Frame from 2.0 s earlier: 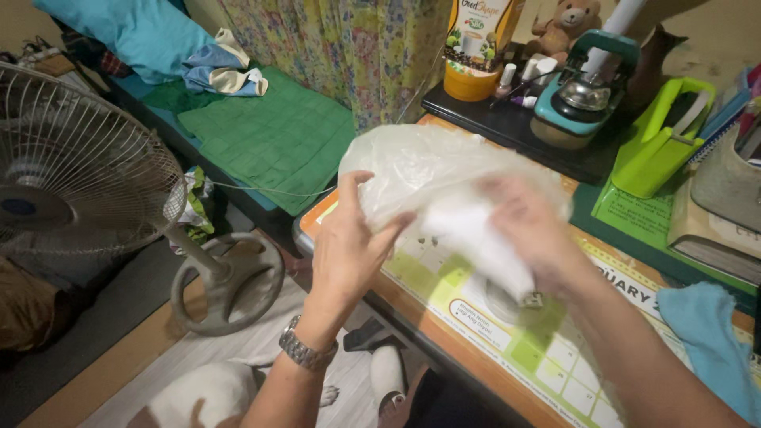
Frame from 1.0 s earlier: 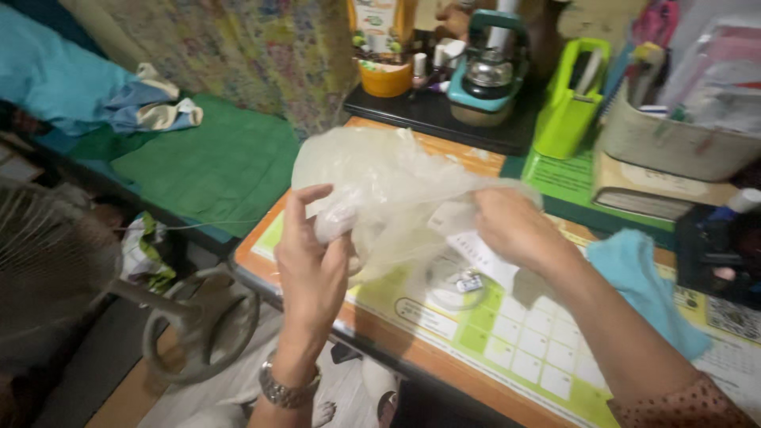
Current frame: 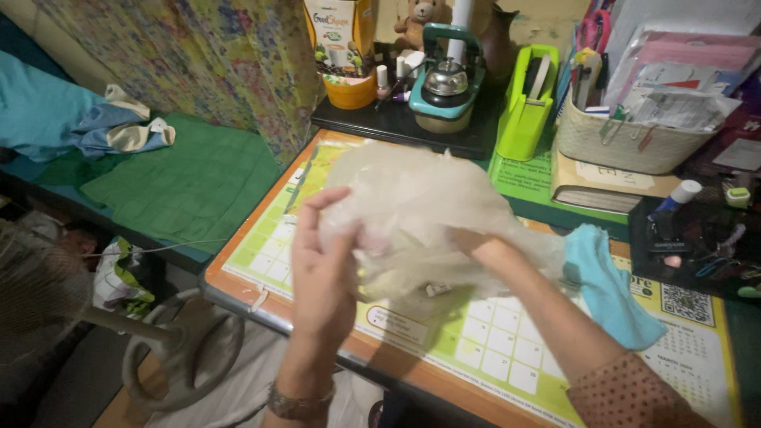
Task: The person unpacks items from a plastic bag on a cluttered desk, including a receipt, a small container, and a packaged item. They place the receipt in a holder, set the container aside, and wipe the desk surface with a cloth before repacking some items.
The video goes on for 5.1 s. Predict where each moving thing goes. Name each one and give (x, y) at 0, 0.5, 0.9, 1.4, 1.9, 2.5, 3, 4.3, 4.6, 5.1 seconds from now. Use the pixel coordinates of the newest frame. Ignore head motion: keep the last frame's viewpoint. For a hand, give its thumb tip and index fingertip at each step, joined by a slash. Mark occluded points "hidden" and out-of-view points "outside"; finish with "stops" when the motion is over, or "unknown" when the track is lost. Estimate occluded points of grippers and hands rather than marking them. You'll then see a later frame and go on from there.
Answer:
translucent white plastic bag: (422, 218) (442, 187) (415, 144) (192, 169) (195, 285) (197, 285) (216, 276) (319, 210) (309, 208) (312, 211)
white paper receipt: (456, 230) (459, 193) hidden hidden hidden hidden hidden hidden hidden hidden
yellow-green packet in clear wrap: (315, 176) (315, 176) (315, 176) (315, 176) (327, 177) (507, 174) (477, 202) (503, 199) stops
small bright blue folded item: hidden hidden (474, 239) (474, 239) (474, 239) (474, 239) (474, 239) (552, 231) (528, 263) outside
left hand: (360, 233)/(349, 196) (377, 228)/(364, 176) (302, 153)/(321, 114) (113, 160)/(97, 119) (158, 323)/(136, 281) (162, 305)/(137, 257) (181, 301)/(164, 253) (289, 241)/(266, 197) (277, 268)/(255, 231) (287, 268)/(273, 242)
right hand: (440, 205)/(432, 189) (460, 139)/(455, 124) (410, 203)/(394, 159) (395, 167)/(403, 152) (328, 193)/(375, 147) (527, 174)/(518, 128) (487, 207)/(485, 179) (581, 238)/(569, 231) (547, 275)/(542, 254) outside

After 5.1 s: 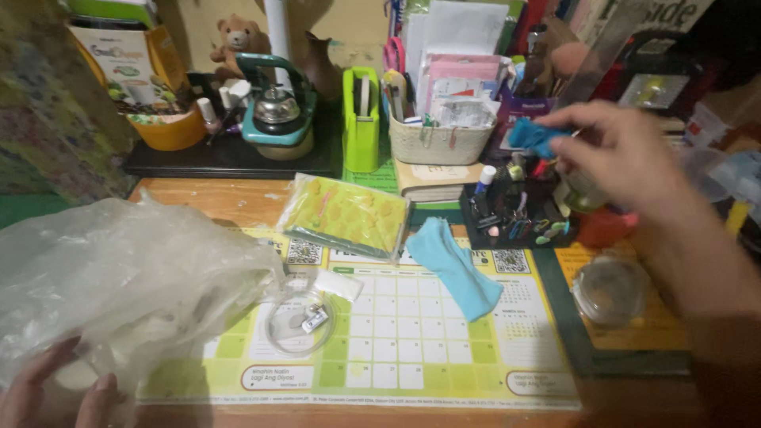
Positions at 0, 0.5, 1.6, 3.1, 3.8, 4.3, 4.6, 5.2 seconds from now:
translucent white plastic bag: (119, 291) (119, 299) (76, 322) stops
small bright blue folded item: (535, 138) (541, 177) (383, 263) hidden hidden hidden hidden hidden
small white rectangular packet: (338, 285) (338, 285) (338, 285) (338, 285) (354, 289) (535, 196) hidden hidden
left hand: (105, 372)/(71, 347) (105, 359)/(55, 334) (376, 276)/(380, 255) (249, 333)/(230, 302) (334, 317)/(308, 284) (323, 324)/(318, 310) (250, 302)/(235, 275) (170, 326)/(131, 301)
right hand: (551, 155)/(539, 132) (553, 166)/(545, 164) (392, 245)/(388, 215) (370, 277)/(364, 261) (363, 281)/(345, 276) (540, 180)/(531, 159) (534, 199)/(524, 172) (318, 270)/(309, 256)

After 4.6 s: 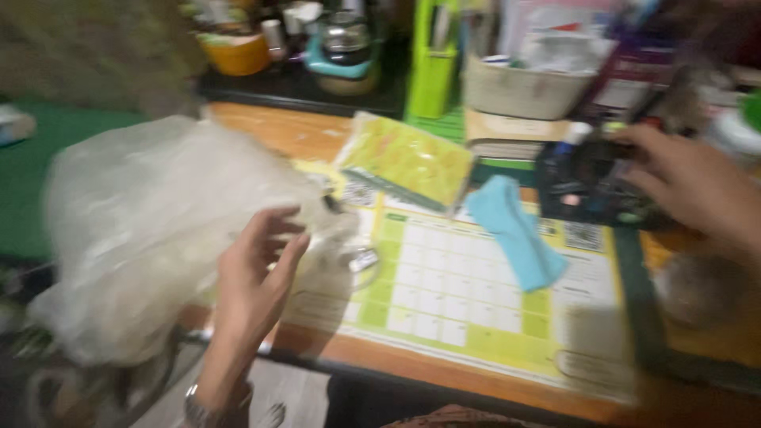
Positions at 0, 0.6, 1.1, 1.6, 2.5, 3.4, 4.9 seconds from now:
clip with round black top: (332, 204) (332, 204) (357, 195) (531, 80) hidden hidden hidden
left hand: (305, 237)/(295, 209) (234, 246)/(203, 218) (270, 268)/(262, 241) (457, 131)/(454, 106) (454, 103)/(479, 59) (456, 123)/(466, 66) (225, 282)/(212, 249)
right hand: (632, 178)/(626, 145) (373, 219)/(366, 203) (349, 206)/(342, 185) (541, 84)/(535, 80) (507, 52)/(505, 55) (491, 54)/(498, 51) (543, 58)/(532, 39)

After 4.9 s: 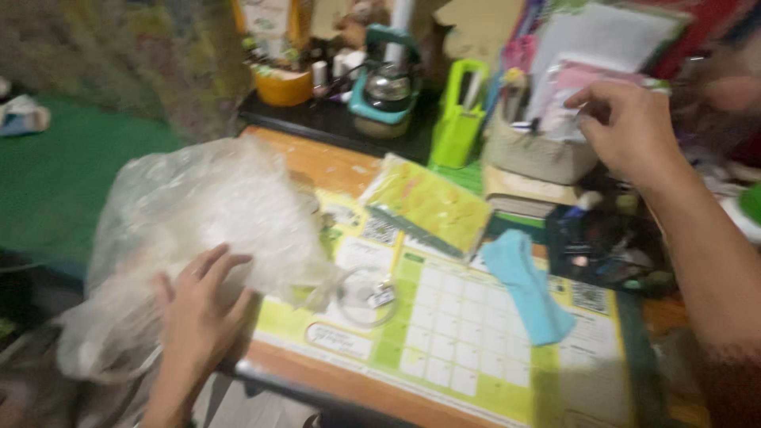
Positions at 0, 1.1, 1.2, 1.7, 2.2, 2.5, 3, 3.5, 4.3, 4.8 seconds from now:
translucent white plastic bag: (202, 238) (202, 238) (202, 238) (202, 238) (202, 238) (202, 238) (202, 238) (226, 232) (209, 241) (205, 240)
yellow-green packet in clear wrap: (428, 206) (428, 206) (428, 206) (428, 206) (428, 206) (428, 206) (422, 206) (415, 180) (202, 279) (205, 273)
thin gold clip: hidden (329, 177) (329, 171) (363, 184) hidden hidden hidden hidden hidden hidden
left hand: (253, 295)/(245, 261) (336, 203)/(341, 197) (339, 204)/(338, 201) (380, 194)/(372, 174) (321, 266)/(312, 244) (301, 298)/(289, 274) (338, 314)/(314, 276) (183, 334)/(104, 303) (173, 318)/(125, 283) (181, 316)/(83, 274)
right hand: (581, 122)/(572, 104) (552, 129)/(558, 123) (522, 160)/(522, 145) (383, 195)/(381, 194) (557, 97)/(560, 90) (543, 93)/(551, 88) (434, 227)/(441, 170) (432, 178)/(439, 155) (335, 253)/(328, 212) (377, 330)/(373, 242)

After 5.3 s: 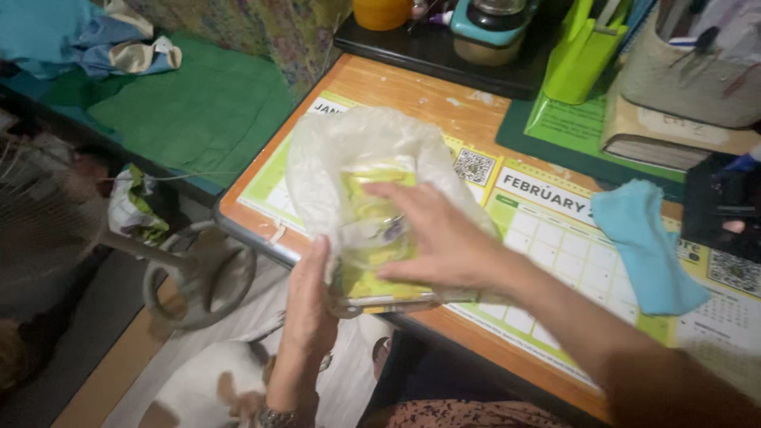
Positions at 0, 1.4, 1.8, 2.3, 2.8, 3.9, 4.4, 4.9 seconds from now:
translucent white plastic bag: (383, 184) (164, 267) (173, 279) (191, 237) (335, 164) (387, 145) stops
yellow-green packet in clear wrap: (380, 232) (139, 298) (165, 300) (174, 259) (306, 162) (380, 164) stops
small clear round container: (376, 234) (76, 315) (101, 330) (105, 278) (256, 145) (353, 168) (408, 228) (600, 265)
light blue cloth: (646, 247) (401, 181) (352, 95) (423, 251) (523, 222) (706, 299) (719, 343) (719, 343)
left hand: (332, 251)/(348, 238) (97, 374)/(65, 352) (90, 355)/(91, 342) (93, 299)/(98, 277) (243, 172)/(264, 166) (339, 168)/(341, 158) (390, 196)/(396, 201) (487, 268)/(481, 225)
right hand: (377, 281)/(362, 184) (423, 187)/(418, 181) (362, 95)/(346, 85) (449, 255)/(416, 273) (554, 230)/(518, 216) (700, 325)/(718, 302) (483, 235)/(479, 186) (646, 268)/(618, 240)

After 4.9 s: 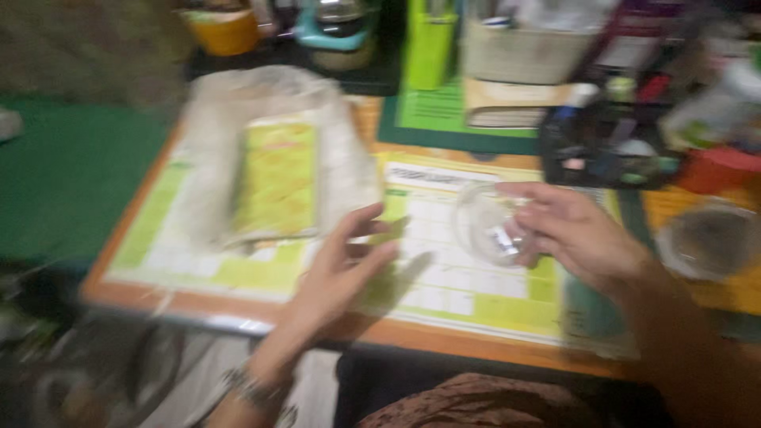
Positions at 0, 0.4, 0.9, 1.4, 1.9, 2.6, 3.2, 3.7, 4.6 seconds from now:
translucent white plastic bag: (276, 157) (276, 157) (276, 157) (276, 157) (276, 157) (262, 144) (199, 224) (188, 233) (294, 396)
yellow-green packet in clear wrap: (278, 182) (278, 182) (278, 182) (278, 182) (278, 182) (272, 176) (393, 108) (378, 127) (378, 127)
small clear round container: (495, 224) (726, 272) outside outside hidden hidden hidden hidden hidden
left hand: (391, 251)/(382, 213) (338, 233)/(333, 201) (594, 276)/(611, 247) (591, 277)/(600, 240) (251, 231)/(189, 189) (227, 206)/(213, 188) (81, 237)/(56, 208) (101, 319)/(10, 235) (246, 365)/(234, 340)
right hand: (527, 216)/(504, 198) outside/(760, 266) outside outside (359, 225)/(354, 179) (282, 174)/(299, 155) (404, 98)/(409, 95) (285, 224)/(246, 190) (311, 417)/(278, 392)

